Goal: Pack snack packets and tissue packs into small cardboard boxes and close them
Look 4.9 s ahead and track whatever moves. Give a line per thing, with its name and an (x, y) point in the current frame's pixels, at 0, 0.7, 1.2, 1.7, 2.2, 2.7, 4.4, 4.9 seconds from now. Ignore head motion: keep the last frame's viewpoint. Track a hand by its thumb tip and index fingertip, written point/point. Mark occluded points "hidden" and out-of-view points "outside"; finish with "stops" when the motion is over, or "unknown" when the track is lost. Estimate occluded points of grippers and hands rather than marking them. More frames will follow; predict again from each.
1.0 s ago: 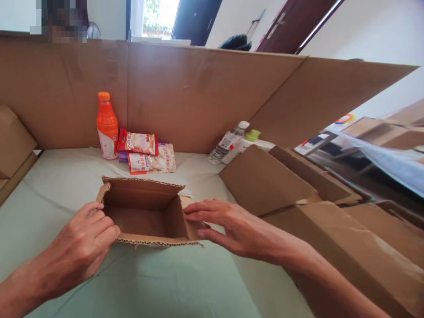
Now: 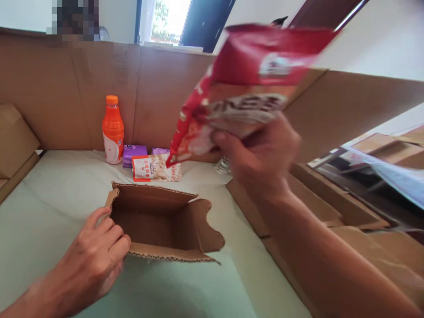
small cardboard box: (162, 223) (157, 230) (155, 227) (158, 229) (143, 213) (229, 211) (247, 198) (247, 198)
small cardboard box: (15, 140) (15, 140) (15, 140) (15, 140) (15, 140) hidden (52, 181) (127, 218)
red snack packet: (245, 88) (132, 221) (143, 228) hidden hidden hidden hidden hidden
left hand: (118, 243)/(126, 252) (115, 247)/(119, 257) (108, 248)/(112, 236) (113, 221)/(112, 201) (96, 230)/(107, 215) (183, 189)/(192, 185) (25, 194)/(31, 193) (75, 245)/(88, 240)
right hand: (205, 133)/(213, 132) (154, 217)/(153, 222) (220, 228)/(208, 211) (193, 226)/(189, 187) (172, 231)/(162, 205) (246, 241)/(243, 216) unknown

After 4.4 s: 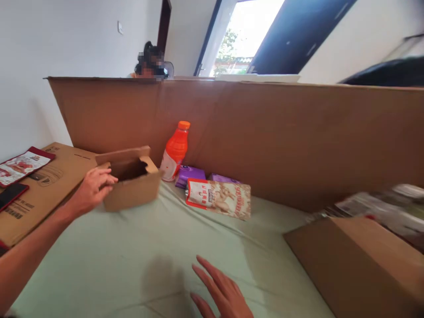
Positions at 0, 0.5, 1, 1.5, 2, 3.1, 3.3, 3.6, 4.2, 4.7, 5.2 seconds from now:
small cardboard box: (129, 179) (234, 246) (223, 246) (239, 258) (256, 288) (265, 285) (275, 298) (276, 309) (281, 302) (284, 293) (338, 308)
white and orange nut pouch: (219, 197) (219, 197) (215, 189) (233, 210) (266, 233) (318, 250) outside (218, 271) (206, 254) (239, 258) (239, 258)
left hand: (110, 184)/(113, 184) (148, 241)/(160, 242) (146, 247)/(164, 251) (154, 260)/(171, 265) (158, 268)/(177, 275) (164, 266)/(183, 272) (166, 267)/(184, 272) (163, 263)/(179, 267) (166, 267)/(186, 274) (171, 268)/(193, 274) (182, 265)/(184, 233)

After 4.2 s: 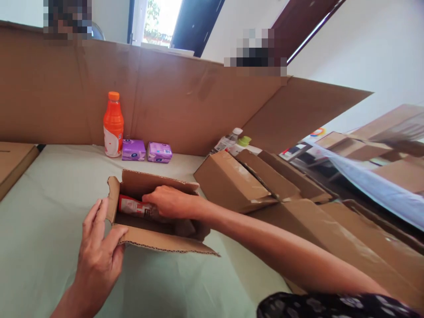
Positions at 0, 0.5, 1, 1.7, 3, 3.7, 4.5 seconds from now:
small cardboard box: (159, 215) (156, 211) (158, 206) (160, 206) (155, 206) (152, 205) (190, 229)
white and orange nut pouch: (142, 209) (158, 202) (158, 202) (158, 202) hidden hidden hidden
left hand: (110, 233)/(125, 231) (114, 233)/(129, 228) (123, 226)/(119, 200) (123, 212)/(128, 201) (125, 213)/(131, 199) (121, 216)/(130, 196) (143, 234)/(157, 215)
right hand: (160, 200)/(151, 204) (168, 189)/(159, 183) (212, 222)/(190, 208) (196, 224)/(200, 195) (187, 231)/(174, 205) (181, 231)/(170, 196) (218, 269)/(210, 226)

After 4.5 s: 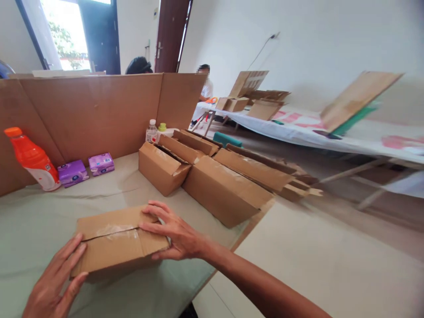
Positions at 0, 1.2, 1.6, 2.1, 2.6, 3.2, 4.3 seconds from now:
small cardboard box: (121, 241) (208, 205) (213, 208) (219, 202) (219, 202) (203, 204) (214, 205)
white and orange nut pouch: hidden hidden hidden hidden hidden (200, 193) (143, 224)
left hand: (81, 273)/(87, 245) (206, 276)/(200, 234) (191, 294)/(192, 265) (179, 291)/(183, 266) (182, 261)/(191, 234) (208, 217)/(212, 221) (116, 207)/(121, 214)
right hand: (153, 263)/(140, 227) (224, 229)/(240, 204) (228, 223)/(243, 202) (242, 226)/(257, 208) (245, 230)/(253, 210) (217, 197)/(216, 196) (168, 173)/(164, 179)

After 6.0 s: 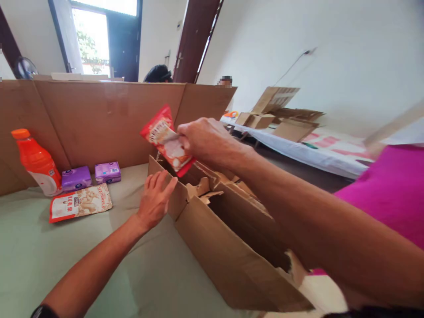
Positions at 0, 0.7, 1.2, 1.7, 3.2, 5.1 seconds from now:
small cardboard box: (176, 187) (172, 174) stops
red snack packet: (167, 141) (99, 187) stops
red and orange noodle packet: hidden hidden hidden (210, 156) (82, 165) (82, 165)
small cardboard box: hidden (201, 159) (204, 159) (215, 175) (198, 156) (198, 156)
small cardboard box: (275, 214) (275, 214) (275, 214) (275, 214) (296, 212) (268, 210)
left hand: (164, 193)/(174, 182) (162, 183)/(171, 174) (205, 167)/(204, 161) (207, 168)/(204, 162) (247, 201)/(266, 200) (84, 235)/(86, 221)
right hand: (179, 139)/(178, 143) (210, 153)/(203, 158) (194, 167)/(194, 163) (218, 143)/(217, 150) (305, 202)/(289, 208) (75, 195)/(66, 200)

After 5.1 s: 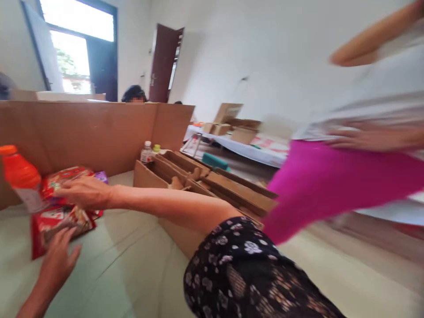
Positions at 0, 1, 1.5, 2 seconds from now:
small cardboard box: (222, 196) (243, 204) (247, 206) (239, 200)
small cardboard box: (242, 190) (252, 192) (254, 192) (250, 188)
left hand: (79, 241)/(81, 228) (237, 192)/(235, 186) (240, 197)/(235, 190) (214, 235)/(211, 231)
right hand: (74, 199)/(64, 206) (248, 187)/(240, 188) (237, 190)/(238, 190) unknown

